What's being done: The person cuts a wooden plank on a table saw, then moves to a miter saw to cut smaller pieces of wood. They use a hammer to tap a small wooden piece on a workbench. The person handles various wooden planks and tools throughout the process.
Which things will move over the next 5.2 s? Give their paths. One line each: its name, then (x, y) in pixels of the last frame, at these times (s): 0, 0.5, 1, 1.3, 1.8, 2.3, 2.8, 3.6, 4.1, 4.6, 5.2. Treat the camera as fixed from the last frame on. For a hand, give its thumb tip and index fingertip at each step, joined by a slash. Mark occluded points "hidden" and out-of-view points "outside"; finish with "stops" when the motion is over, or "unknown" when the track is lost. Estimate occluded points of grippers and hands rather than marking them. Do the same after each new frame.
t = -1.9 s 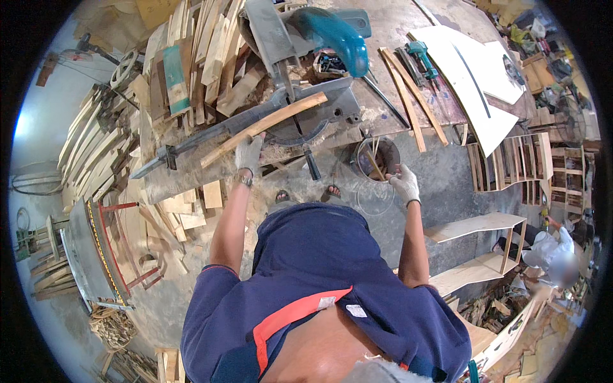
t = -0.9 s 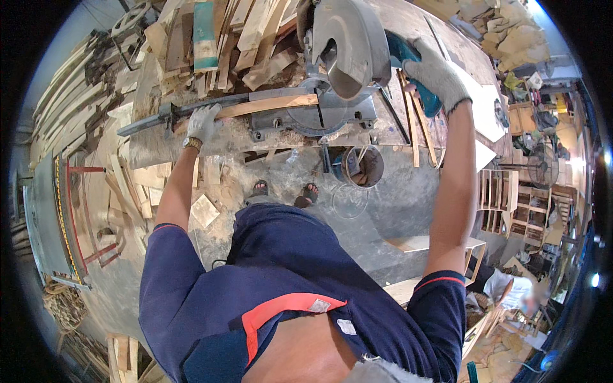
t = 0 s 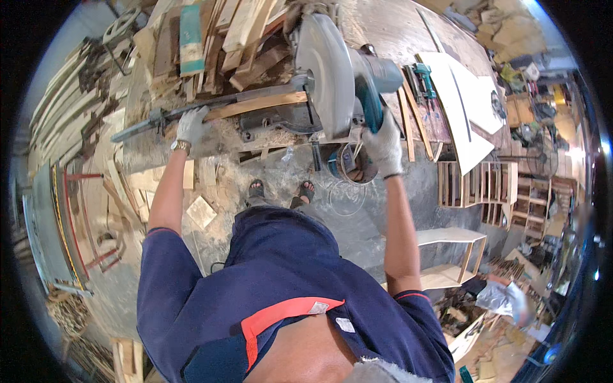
light wooden strip: (239, 107) (290, 157) (382, 186) (416, 122) hidden hidden hidden hidden hidden hidden hidden
teal miter saw: (345, 79) (349, 34) (349, 34) (349, 34) (349, 34) hidden hidden hidden hidden hidden hidden
left hand: (211, 122)/(205, 109) (252, 178)/(243, 173) (357, 199)/(366, 175) (333, 198)/(333, 179) (247, 263)/(237, 262) (206, 338)/(201, 339) (223, 337)/(228, 335) (174, 354)/(180, 352) (137, 358)/(143, 357) (151, 361)/(154, 353) outside
right hand: (365, 126)/(376, 115) (391, 114)/(385, 119) (433, 210)/(425, 209) (438, 177)/(431, 173) (304, 160)/(303, 164) (205, 206)/(207, 205) (177, 269)/(179, 267) (118, 303)/(121, 301) (111, 301)/(111, 298) outside unknown

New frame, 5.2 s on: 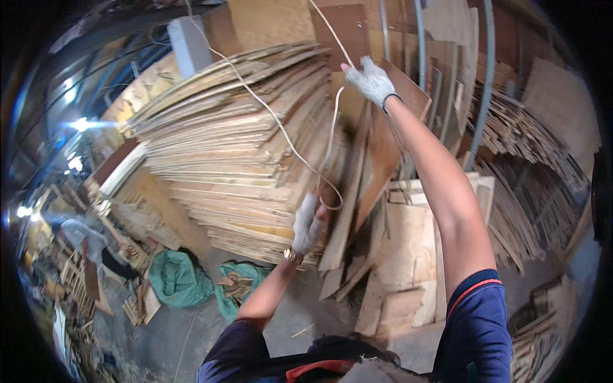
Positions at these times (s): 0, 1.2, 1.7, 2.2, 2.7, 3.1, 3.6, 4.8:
white rope: (337, 101) (406, 247) (378, 179) (414, 165) (196, 243) stops
left hand: (322, 209)/(320, 191) (528, 171)/(524, 198) (429, 273)/(424, 265) outside outside outside outside outside
right hand: (344, 68)/(359, 71) (480, 293)/(481, 285) (436, 282)/(435, 283) (411, 253)/(418, 247) (323, 360)/(323, 348) (258, 344)/(262, 339) (215, 333)/(220, 333) (217, 335)/(221, 336)

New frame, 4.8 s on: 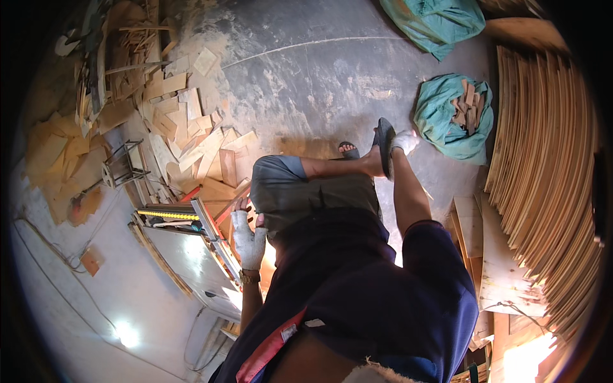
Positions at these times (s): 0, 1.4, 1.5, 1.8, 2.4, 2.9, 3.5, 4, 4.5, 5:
claw hammer: hidden hidden hidden hidden outside outside (108, 13) hidden hidden hidden
left hand: (261, 216)/(244, 199) outside outside outside outside outside (119, 12)/(120, 15) unknown
right hand: (406, 127)/(406, 129) outside outside outside outside unknown

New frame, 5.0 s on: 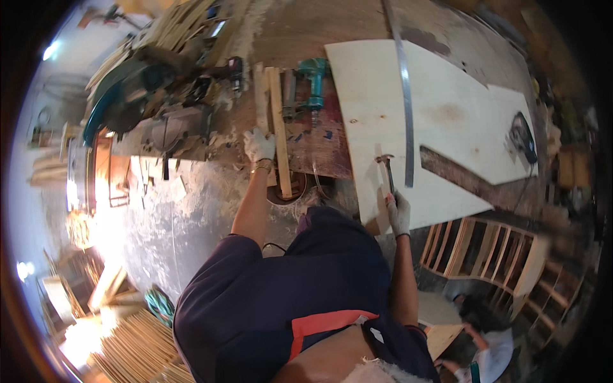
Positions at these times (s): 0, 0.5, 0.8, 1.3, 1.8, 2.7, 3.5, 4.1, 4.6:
light wooden strip: (262, 113) (336, 135) (361, 185) (363, 186) (360, 186) (362, 187) (365, 179) (364, 177) (367, 181)
claw hammer: (389, 179) (425, 189) (426, 196) (441, 196) (415, 203) (413, 202) (432, 225) (427, 216) (433, 214)
left hand: (270, 135)/(254, 132) (312, 156)/(307, 143) (336, 188)/(323, 184) (336, 187)/(322, 187) (331, 185)/(321, 186) (336, 185)/(322, 186) (374, 195)/(369, 189) (337, 180)/(328, 161) (340, 183)/(336, 173)
right hand: (390, 193)/(389, 193) (414, 196)/(405, 200) (413, 207)/(409, 210) (424, 208)/(419, 213) (403, 211)/(407, 213) (401, 213)/(401, 218) (414, 233)/(406, 239) (414, 223)/(411, 231) (418, 223)/(412, 227)

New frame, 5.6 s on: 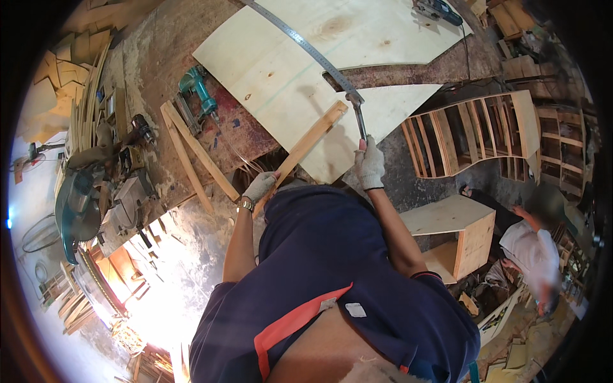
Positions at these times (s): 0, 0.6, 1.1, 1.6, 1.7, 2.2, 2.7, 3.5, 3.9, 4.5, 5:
claw hammer: (360, 121) (349, 110) (333, 113) (329, 111) (339, 105) (353, 110) (338, 114) (343, 116) (374, 115) (355, 123) (357, 113)
left hand: (276, 174)/(280, 176) (276, 171)/(272, 186) (276, 171)/(273, 184) (275, 171)/(275, 184) (275, 171)/(275, 184) (275, 170)/(274, 185) (274, 170)/(275, 184) (277, 170)/(277, 186) (282, 169)/(268, 181) (281, 172)/(270, 182) (282, 176)/(277, 179)
right hand: (359, 140)/(363, 144) (351, 130)/(354, 136) (339, 123)/(341, 126) (336, 127)/(339, 134) (342, 129)/(341, 136) (349, 127)/(346, 140) (344, 129)/(345, 141) (348, 133)/(350, 147) (368, 139)/(365, 143) (358, 139)/(361, 147) (361, 133)/(361, 137)

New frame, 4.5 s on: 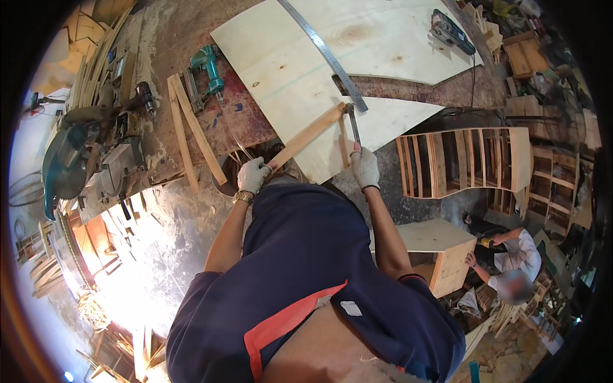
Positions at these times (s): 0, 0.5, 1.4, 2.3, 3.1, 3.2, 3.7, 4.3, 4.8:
light wooden strip: (299, 143) (299, 145) (274, 238) (261, 289) hidden hidden hidden hidden hidden
light wooden strip: (198, 131) (198, 131) (198, 131) (198, 131) (196, 125) (199, 132) (301, 144) stops
claw hammer: (354, 128) (358, 120) (314, 94) (317, 94) (331, 104) (330, 104) (330, 103) (356, 122) (349, 128)
left hand: (273, 165)/(260, 173) (274, 168)/(268, 171) (282, 237)/(283, 235) (276, 276)/(273, 280) (216, 145)/(200, 143) (215, 150)/(205, 151) (280, 178)/(269, 171) stops
right hand: (355, 145)/(357, 153) (359, 139)/(357, 144) (312, 102)/(325, 115) (322, 101)/(329, 113) (334, 117)/(335, 132) (331, 118)/(332, 133) (332, 118)/(332, 131) (360, 146)/(363, 146) (352, 146)/(356, 154)

